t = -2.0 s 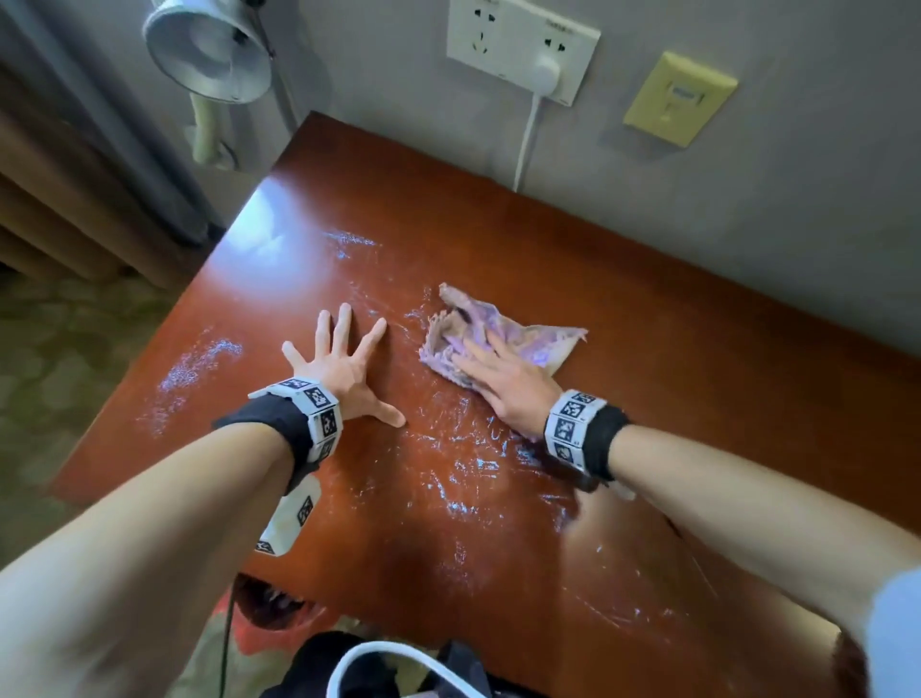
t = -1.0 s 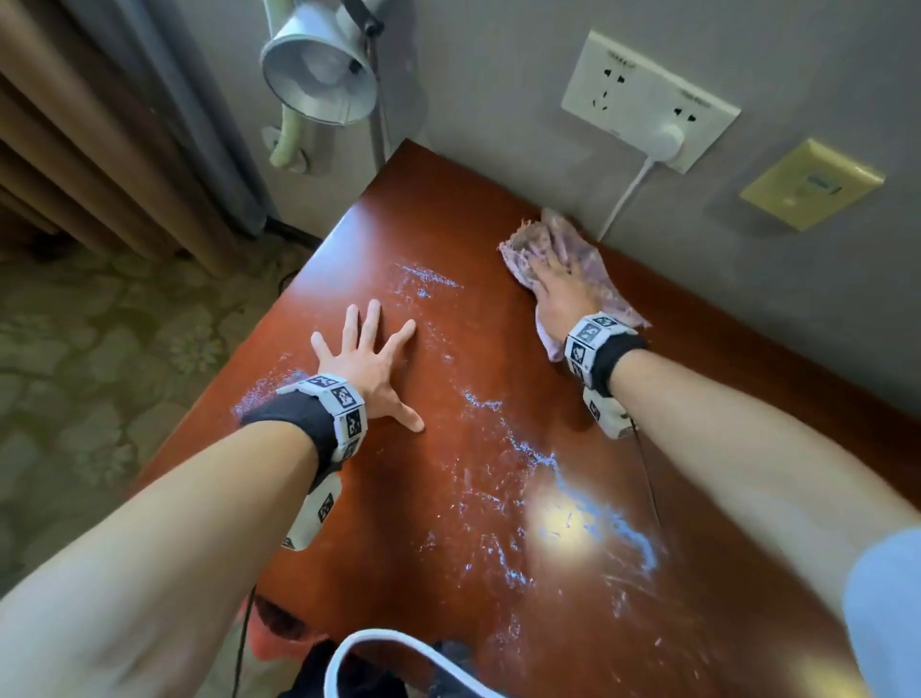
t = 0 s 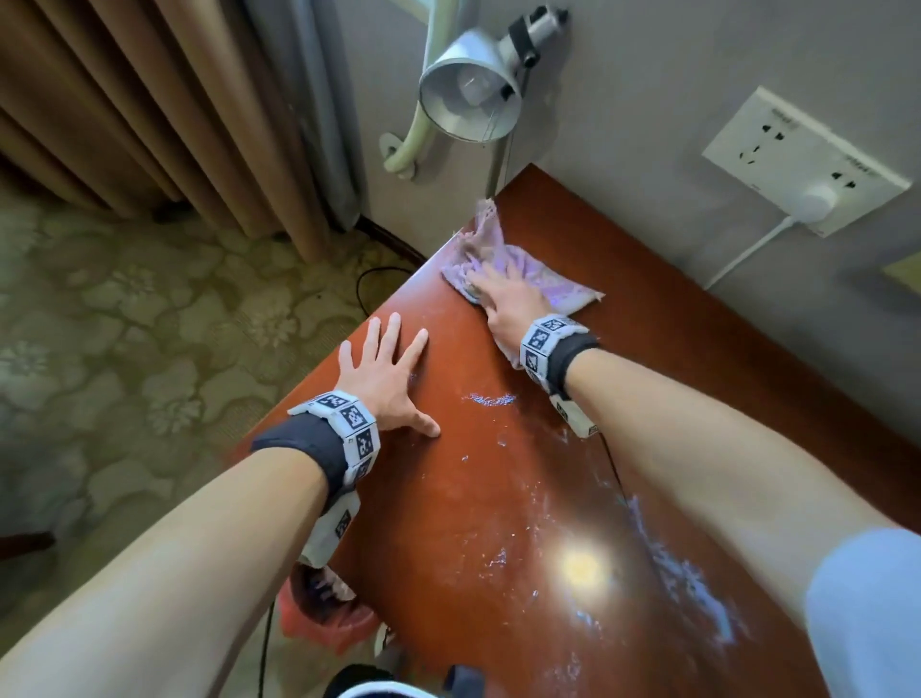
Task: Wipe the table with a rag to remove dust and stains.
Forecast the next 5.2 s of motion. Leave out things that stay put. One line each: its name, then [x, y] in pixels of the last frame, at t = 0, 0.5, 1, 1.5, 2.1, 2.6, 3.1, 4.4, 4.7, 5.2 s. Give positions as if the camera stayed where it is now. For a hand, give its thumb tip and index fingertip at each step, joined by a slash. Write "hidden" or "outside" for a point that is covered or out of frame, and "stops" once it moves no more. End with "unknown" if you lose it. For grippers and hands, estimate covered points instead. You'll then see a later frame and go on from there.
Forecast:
purple patterned rag: [504, 273] [456, 299] [400, 386] [390, 404] [524, 380] [575, 333] [588, 377] [676, 492] [801, 546] [822, 570]
left hand: [441, 434]/[421, 329] [371, 476]/[336, 367] [346, 508]/[292, 403] [356, 531]/[317, 411] [424, 533]/[414, 404] [423, 534]/[414, 404] [445, 534]/[450, 402] [509, 582]/[542, 449] [510, 582]/[542, 450] [565, 612]/[608, 483]
right hand: [491, 300]/[469, 272] [441, 326]/[416, 297] [406, 415]/[361, 390] [410, 440]/[363, 437] [520, 435]/[483, 393] [565, 365]/[535, 321] [602, 404]/[570, 351] [688, 533]/[647, 464] [785, 591]/[754, 508] [834, 616]/[799, 530]

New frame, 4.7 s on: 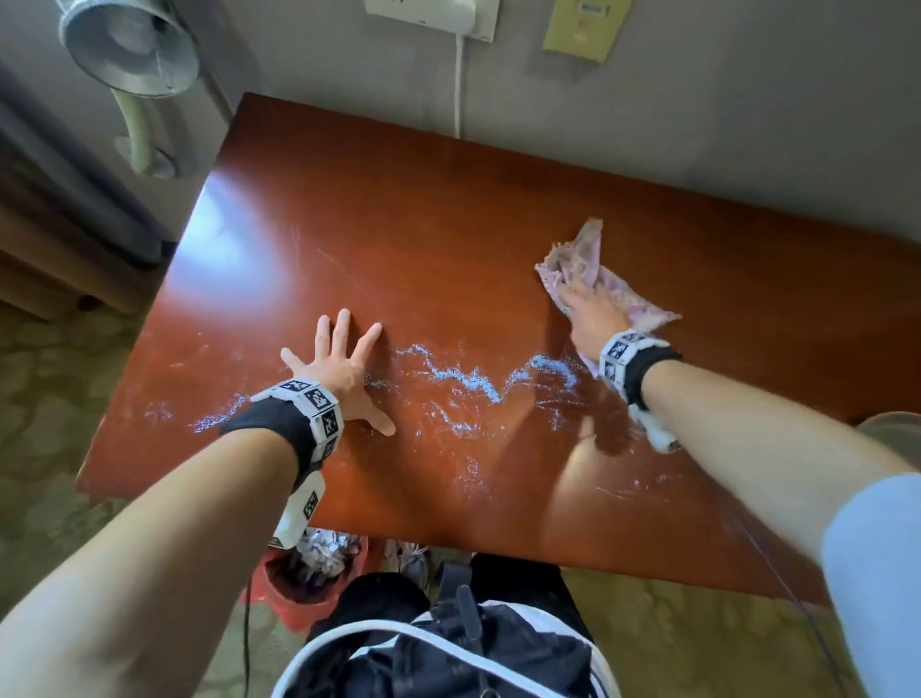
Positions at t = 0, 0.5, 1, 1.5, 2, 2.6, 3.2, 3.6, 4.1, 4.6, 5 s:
purple patterned rag: [593, 288] [608, 294] [583, 346] [784, 390] [669, 382] [653, 381] [804, 516] [770, 508] [695, 447] [616, 423] [706, 454]
left hand: [394, 436]/[374, 326] [446, 431]/[437, 321] [507, 441]/[513, 332] [556, 448]/[562, 350] [537, 450]/[562, 349] [540, 451]/[564, 349] [614, 513]/[655, 421] [585, 496]/[600, 393] [502, 485]/[516, 371] [504, 481]/[519, 378] [613, 465]/[627, 382]
right hand: [596, 325]/[557, 282] [625, 319]/[584, 276] [590, 383]/[551, 335] [760, 422]/[748, 369] [668, 417]/[644, 356] [629, 415]/[617, 363] [785, 549]/[774, 486] [726, 519]/[739, 466] [674, 464]/[678, 403] [592, 451]/[582, 398] [685, 463]/[686, 416]

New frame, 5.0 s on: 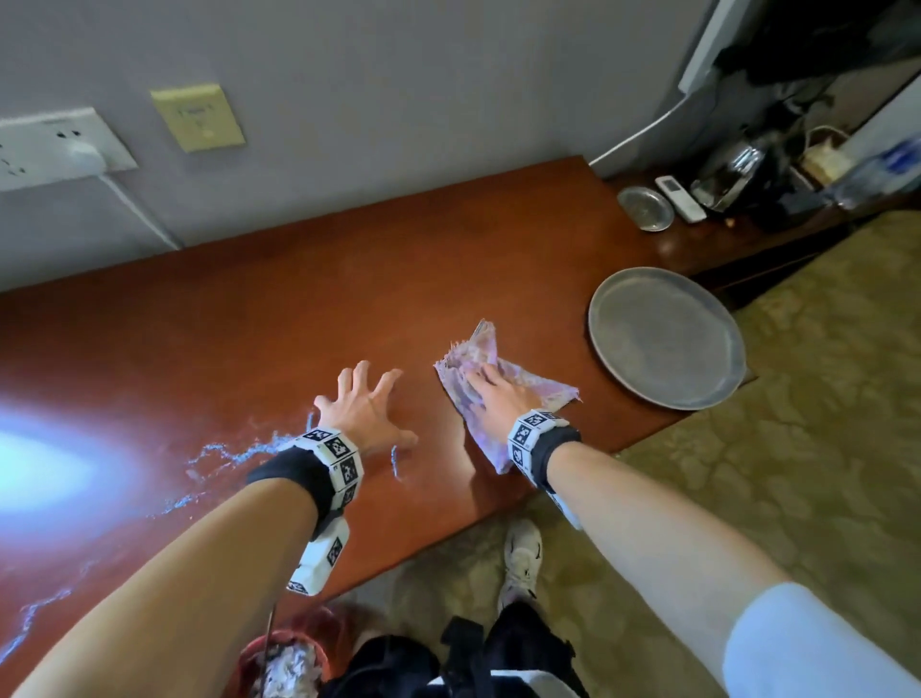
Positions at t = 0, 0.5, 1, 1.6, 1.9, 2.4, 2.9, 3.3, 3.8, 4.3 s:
purple patterned rag: [492, 386] [527, 379] [527, 379] [527, 379] [527, 379] [527, 379] [527, 379] [509, 390] [567, 371] [677, 250]
large round gray tray: [666, 338] [666, 338] [659, 339] [591, 284] [511, 258] [463, 252] stops
left hand: [418, 440]/[399, 368] [570, 349]/[553, 304] [614, 352]/[600, 300] [537, 297]/[540, 257] [473, 292]/[465, 246] [435, 293]/[423, 256] [459, 359]/[435, 323] [467, 384]/[448, 346] [534, 373]/[512, 332] [569, 374]/[538, 311]
right hand: [481, 402]/[465, 366] [623, 323]/[627, 300] [687, 341]/[709, 313] [624, 280]/[636, 259] [553, 255]/[546, 229] [503, 253]/[492, 232] [493, 321]/[485, 296] [505, 406]/[487, 369] [567, 374]/[546, 347] [679, 254]/[667, 229]

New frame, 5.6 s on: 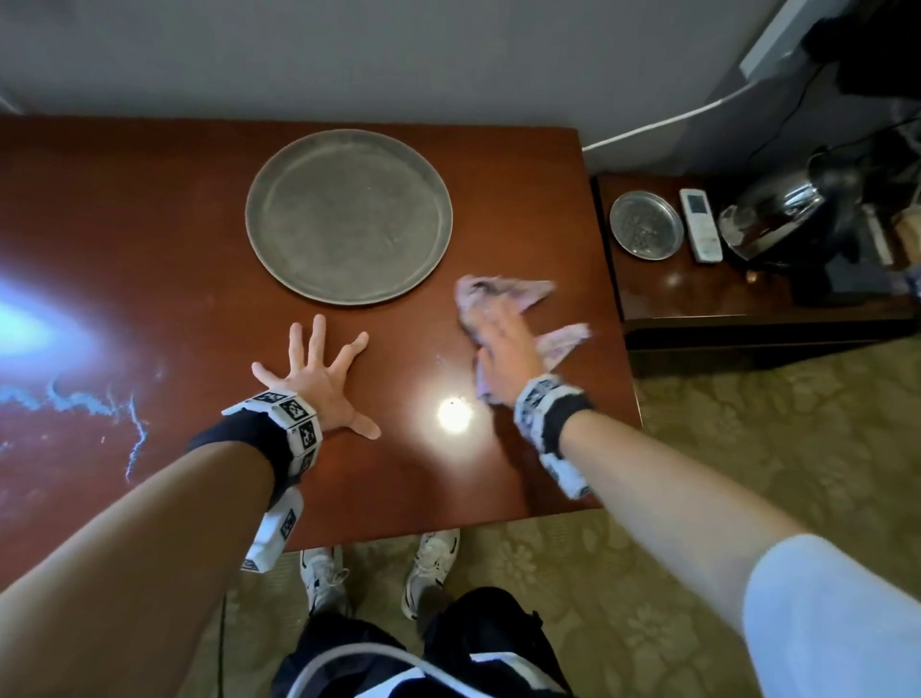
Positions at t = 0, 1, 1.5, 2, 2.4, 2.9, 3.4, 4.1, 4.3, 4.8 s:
purple patterned rag: [507, 328] [426, 373] [544, 369] [411, 373] [604, 303] [498, 365] [265, 408] [249, 358] [241, 307] [270, 261]
left hand: [383, 439]/[364, 336] [361, 461]/[343, 351] [288, 477]/[290, 361] [295, 475]/[293, 354] [307, 472]/[301, 350] [301, 473]/[295, 353] [106, 499]/[114, 364] [46, 486]/[55, 353] stops
right hand: [465, 370]/[463, 338] [408, 399]/[382, 359] [518, 382]/[516, 339] [392, 385]/[372, 345] [582, 305]/[593, 275] [456, 395]/[459, 347] [219, 438]/[206, 377] [195, 394]/[193, 331] [204, 320]/[196, 274] [240, 270]/[239, 227]

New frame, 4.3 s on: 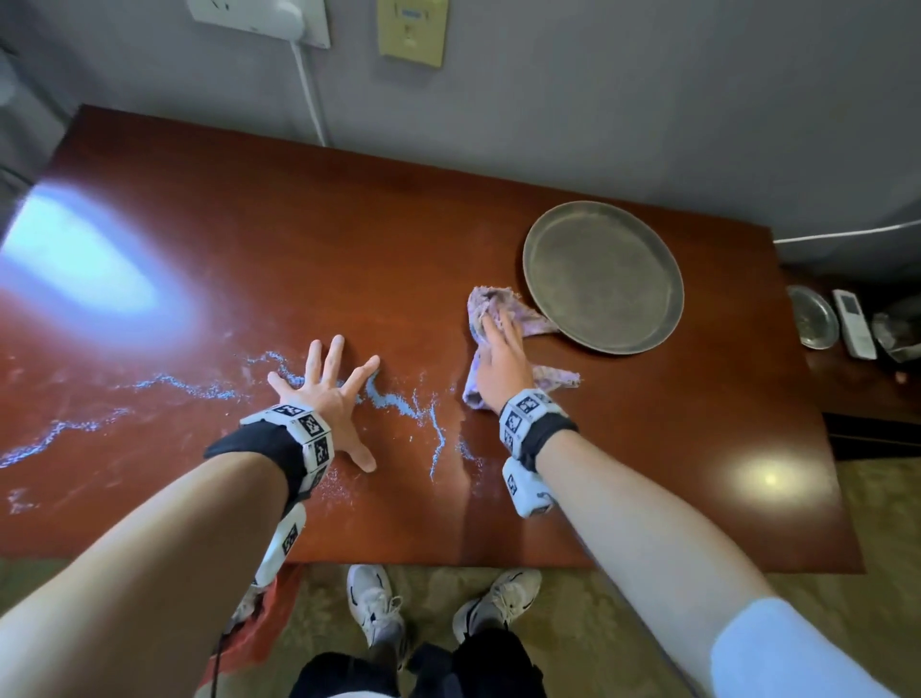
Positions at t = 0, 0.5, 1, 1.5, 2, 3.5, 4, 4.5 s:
purple patterned rag: [504, 340] [524, 302] [533, 243] [461, 359] [457, 391] [406, 404] [442, 349] [358, 337]
left hand: [373, 474]/[372, 356] [377, 474]/[374, 356] [375, 472]/[372, 357] [376, 473]/[371, 355] [374, 475]/[373, 358] [237, 471]/[219, 348] stops
right hand: [493, 349]/[489, 308] [515, 309]/[518, 272] [521, 252]/[519, 222] [464, 379]/[430, 364] [453, 406]/[422, 379] [378, 419]/[383, 369] [435, 365]/[425, 313] [362, 360]/[326, 321]

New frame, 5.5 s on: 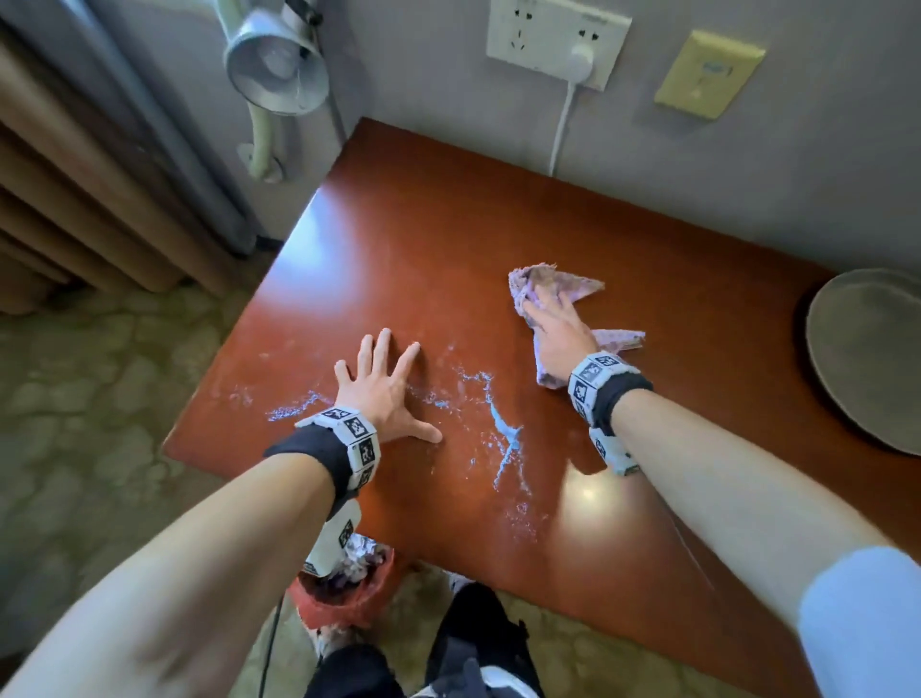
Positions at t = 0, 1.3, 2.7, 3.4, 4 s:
purple patterned rag: [558, 317] [325, 269] [271, 386] [547, 315] [586, 424]
left hand: [443, 437]/[414, 341] [327, 449]/[235, 382] [291, 473]/[181, 422] [384, 445]/[322, 352] [462, 500]/[468, 386]
right hand: [542, 329]/[527, 296] [347, 304]/[291, 292] [314, 404]/[272, 433] [532, 339]/[518, 310] [579, 438]/[568, 385]

